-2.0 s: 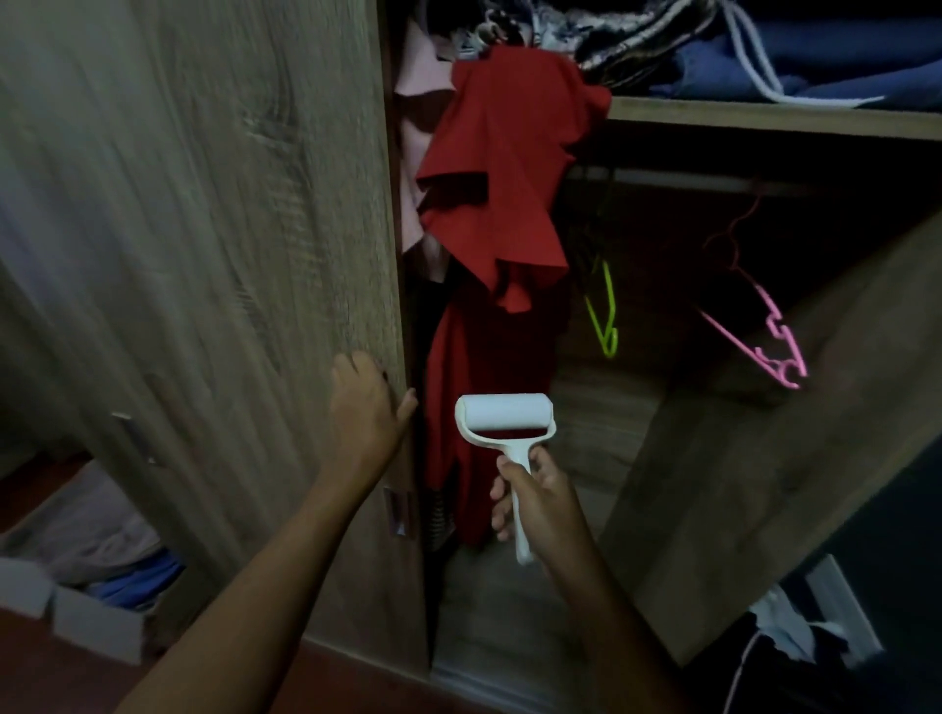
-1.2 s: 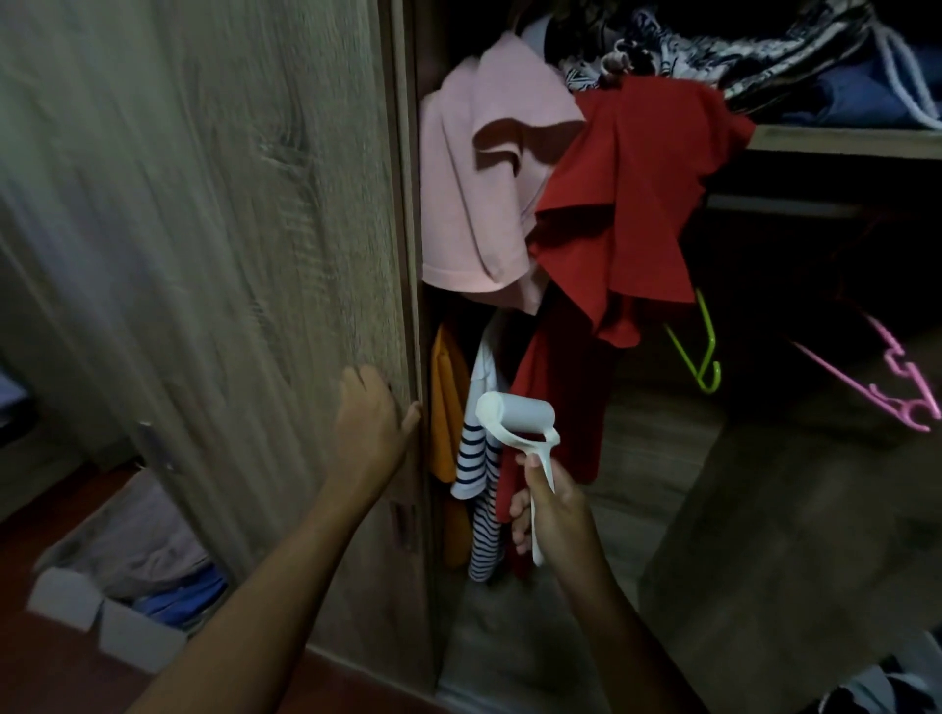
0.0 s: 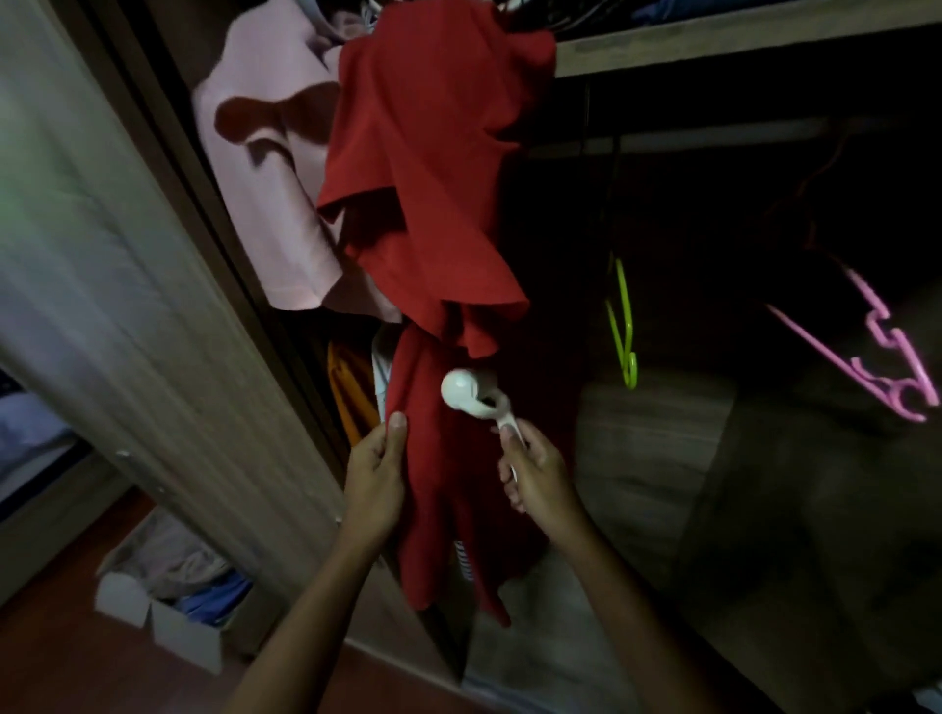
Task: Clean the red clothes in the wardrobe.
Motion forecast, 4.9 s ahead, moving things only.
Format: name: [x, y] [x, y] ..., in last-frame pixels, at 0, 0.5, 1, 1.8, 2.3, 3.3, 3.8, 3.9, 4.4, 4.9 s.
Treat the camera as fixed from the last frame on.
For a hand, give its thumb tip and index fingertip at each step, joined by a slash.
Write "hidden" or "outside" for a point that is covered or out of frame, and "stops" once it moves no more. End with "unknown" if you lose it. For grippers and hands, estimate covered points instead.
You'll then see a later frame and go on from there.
white lint roller: [483, 400] [488, 391] [488, 485] [484, 469] [483, 484] [498, 451] [495, 451] [492, 527] [516, 343] [455, 539]
red garment: [442, 302] [462, 305] [460, 305] [472, 317] [477, 329] [491, 331] [492, 327] [491, 325] [480, 324] [490, 329]
left hand: [399, 412]/[406, 461] [388, 413]/[392, 468] [424, 465]/[406, 485] [391, 444]/[386, 468] [400, 447]/[397, 469] [396, 446]/[394, 469] [401, 441]/[401, 466] [402, 442]/[401, 466] [397, 443]/[397, 465] [405, 440]/[402, 468]
right hand: [504, 426]/[491, 435] [517, 411]/[505, 429] [500, 514]/[500, 514] [503, 489]/[512, 496] [501, 502]/[515, 510] [520, 465]/[532, 473] [511, 469]/[512, 472] [508, 535]/[517, 539] [534, 383]/[530, 365] [469, 552]/[474, 551]

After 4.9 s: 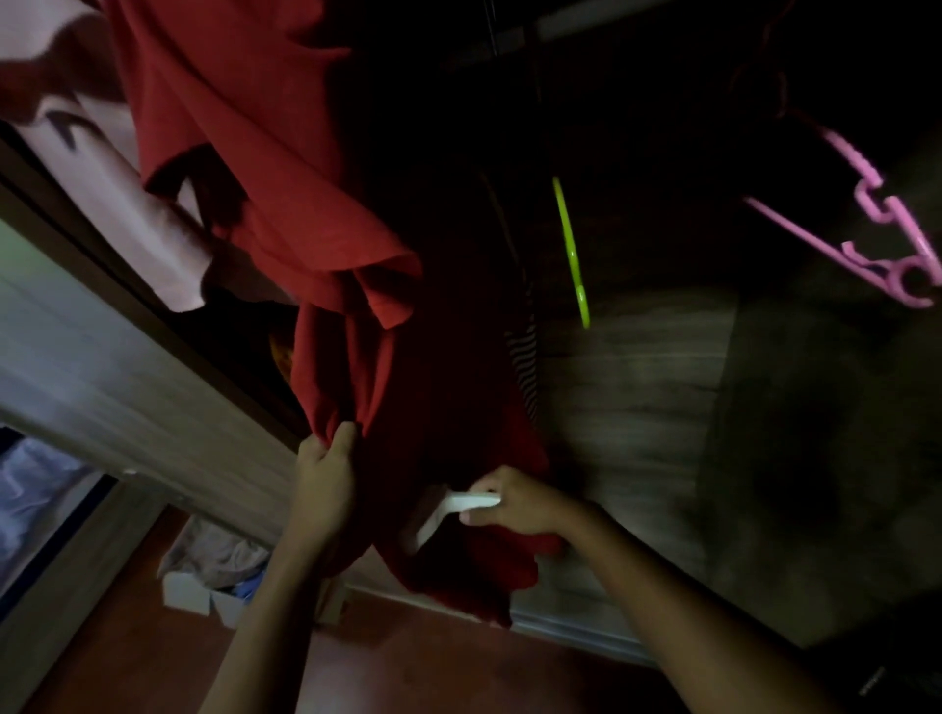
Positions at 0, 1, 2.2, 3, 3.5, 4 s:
white lint roller: [445, 508] [455, 511] [443, 390] [469, 335] [481, 491] [451, 375]
left hand: [357, 424]/[352, 456] [348, 426]/[343, 451] [372, 426]/[361, 454] [365, 433]/[356, 460] [382, 434]/[373, 462] [385, 428]/[390, 455]
right hand: [461, 519]/[465, 516] [467, 521]/[478, 516] [470, 403]/[472, 403] [499, 361]/[495, 359] [499, 497]/[506, 498] [489, 398]/[488, 400]

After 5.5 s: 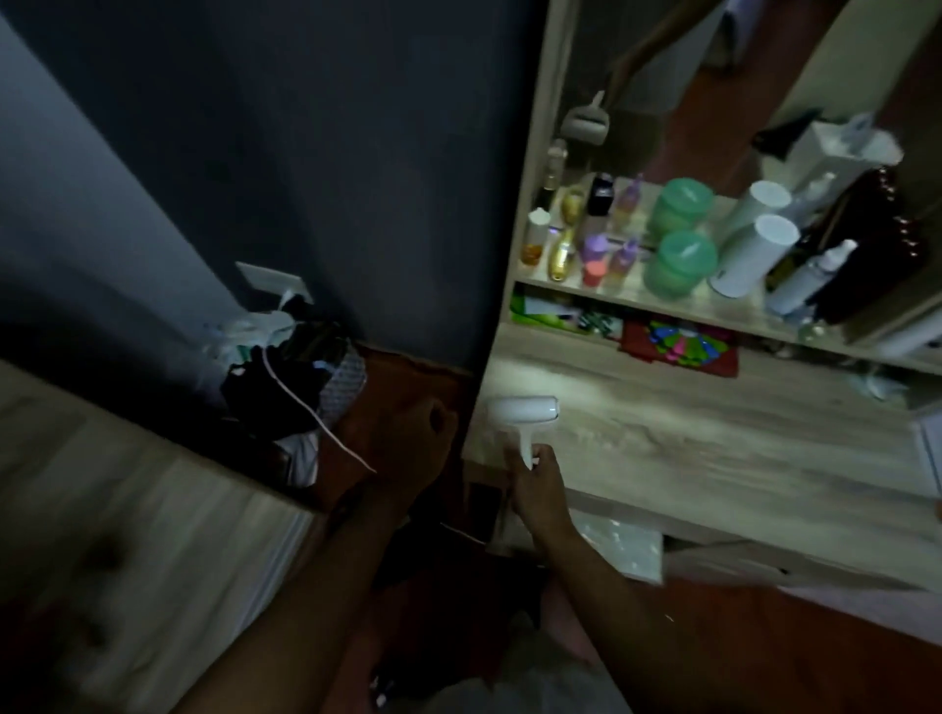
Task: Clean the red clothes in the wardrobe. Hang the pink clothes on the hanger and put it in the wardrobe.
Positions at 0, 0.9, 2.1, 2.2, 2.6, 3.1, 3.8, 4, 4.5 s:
white lint roller: [524, 423] [638, 375] [609, 402] [609, 402] hidden hidden hidden hidden hidden
left hand: [451, 413]/[441, 429] [578, 424]/[559, 391] [344, 394]/[318, 375] [203, 404]/[177, 382] unknown
right hand: [510, 435]/[515, 456] [605, 411]/[614, 415] [387, 373]/[398, 367] [271, 372]/[284, 368] unknown

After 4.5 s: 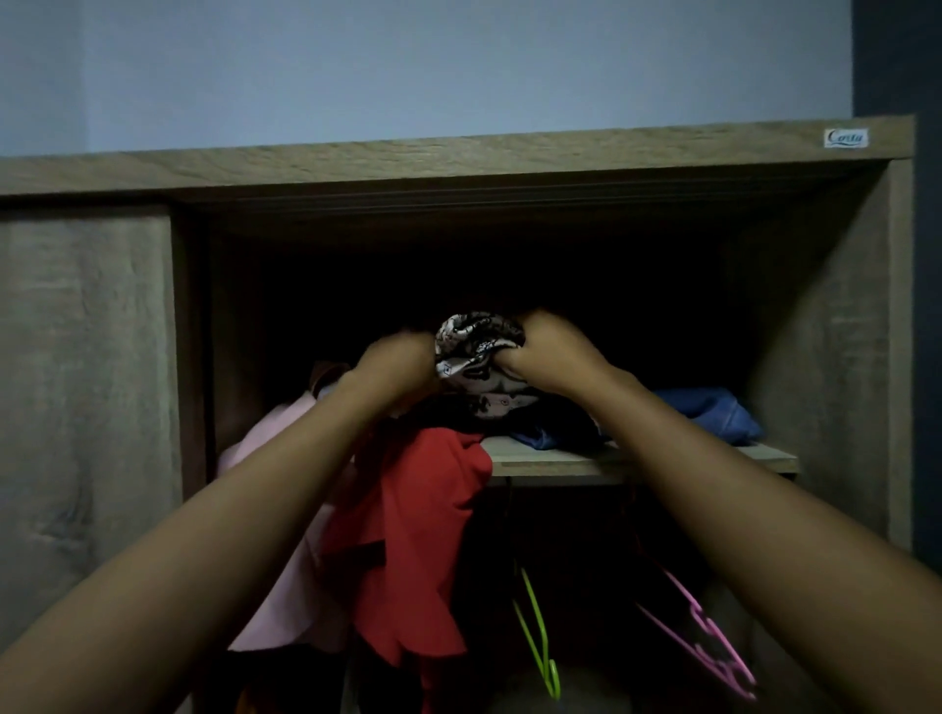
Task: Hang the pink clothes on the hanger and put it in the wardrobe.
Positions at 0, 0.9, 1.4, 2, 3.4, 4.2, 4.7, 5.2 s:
red garment: [409, 567] [409, 567] [409, 567] [409, 567] [405, 566] [411, 504] stops
pink polo shirt: [280, 515] [280, 515] [280, 515] [280, 515] [233, 580] [277, 610] [251, 674] outside
black-and-white patterned shorts: [480, 361] [585, 291] [641, 370] [602, 365] [650, 369] stops
left hand: [463, 372]/[439, 355] [556, 286]/[562, 254] [600, 386]/[595, 364] [568, 367]/[570, 340] [198, 377]/[221, 372] [132, 454]/[135, 461] [213, 520]/[228, 502] [142, 512]/[185, 503]
right hand: [491, 349]/[504, 354] [650, 297]/[642, 304] [673, 389]/[663, 333] [636, 376]/[641, 356] [363, 447]/[378, 392] [264, 435]/[256, 399] [330, 519]/[280, 492] [256, 502]/[191, 408]

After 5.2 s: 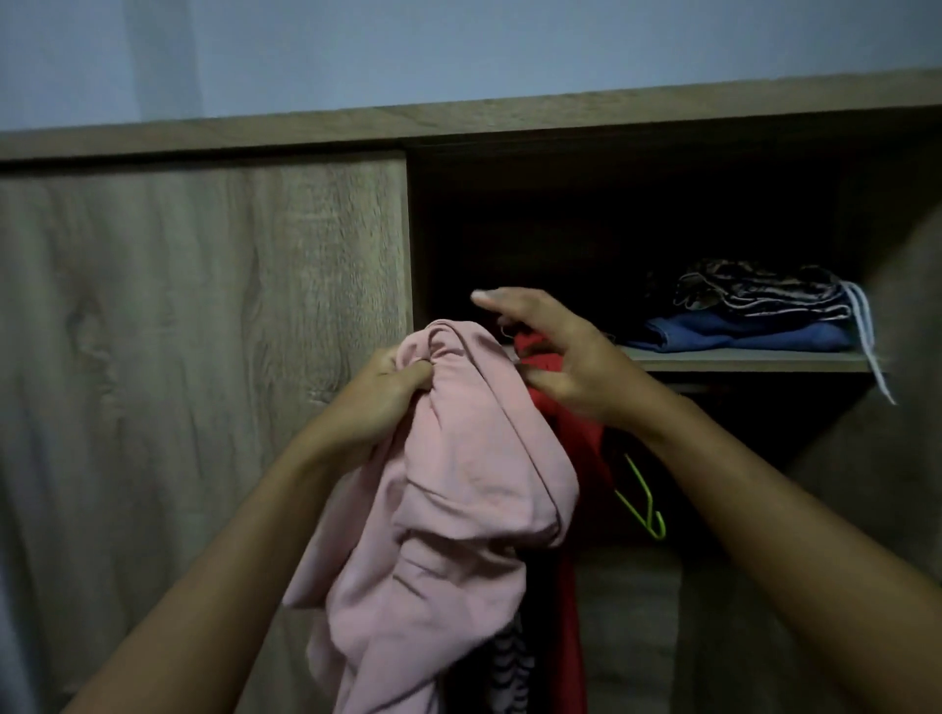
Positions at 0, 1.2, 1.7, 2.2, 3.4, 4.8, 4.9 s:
pink polo shirt: [442, 515] [532, 601] [544, 639] [586, 626] [654, 620] outside outside
green plastic hanger: [643, 498] [643, 498] [641, 497] [639, 496] [660, 502] [636, 394] [610, 435]
left hand: [435, 373]/[465, 367] [441, 457]/[445, 439] [455, 457]/[453, 449] [567, 447]/[546, 491] [605, 440]/[598, 482] [594, 420]/[597, 454] [544, 418]/[572, 467]
right hand: [511, 368]/[478, 302] [543, 386]/[578, 412] [621, 461]/[638, 506] [649, 485]/[661, 519] [709, 525]/[708, 530] [833, 486]/[884, 567] [804, 504]/[855, 574]

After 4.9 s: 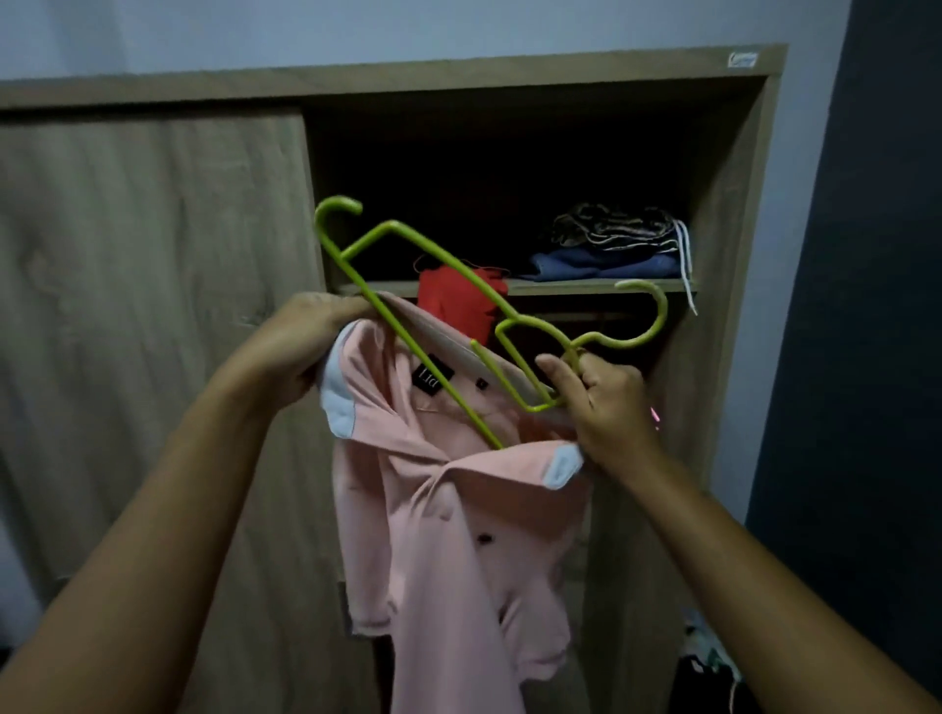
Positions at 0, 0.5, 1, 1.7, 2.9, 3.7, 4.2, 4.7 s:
red garment: [459, 305] [459, 305] [459, 305] [459, 305] [459, 305] [459, 305] [480, 361] [474, 378]
pink polo shirt: [449, 515] [477, 522] [486, 556] [528, 597] [485, 592] [565, 572] [651, 505] [564, 459]
green plastic hanger: [471, 339] [498, 377] [473, 428] [508, 439] [473, 429] [523, 428] [578, 403] [537, 351]
left hand: [387, 311]/[395, 337] [349, 347]/[339, 360] [410, 344]/[399, 377] [439, 363]/[420, 398] [428, 407]/[409, 423] [475, 417]/[465, 414] [483, 329]/[488, 297] [494, 307]/[474, 281]
right hand: [544, 357]/[569, 397] [541, 381]/[577, 398] [482, 426]/[496, 433] [513, 315]/[526, 338] [558, 395]/[563, 402] [607, 405]/[646, 421] [625, 390]/[646, 412] [557, 372]/[563, 388]

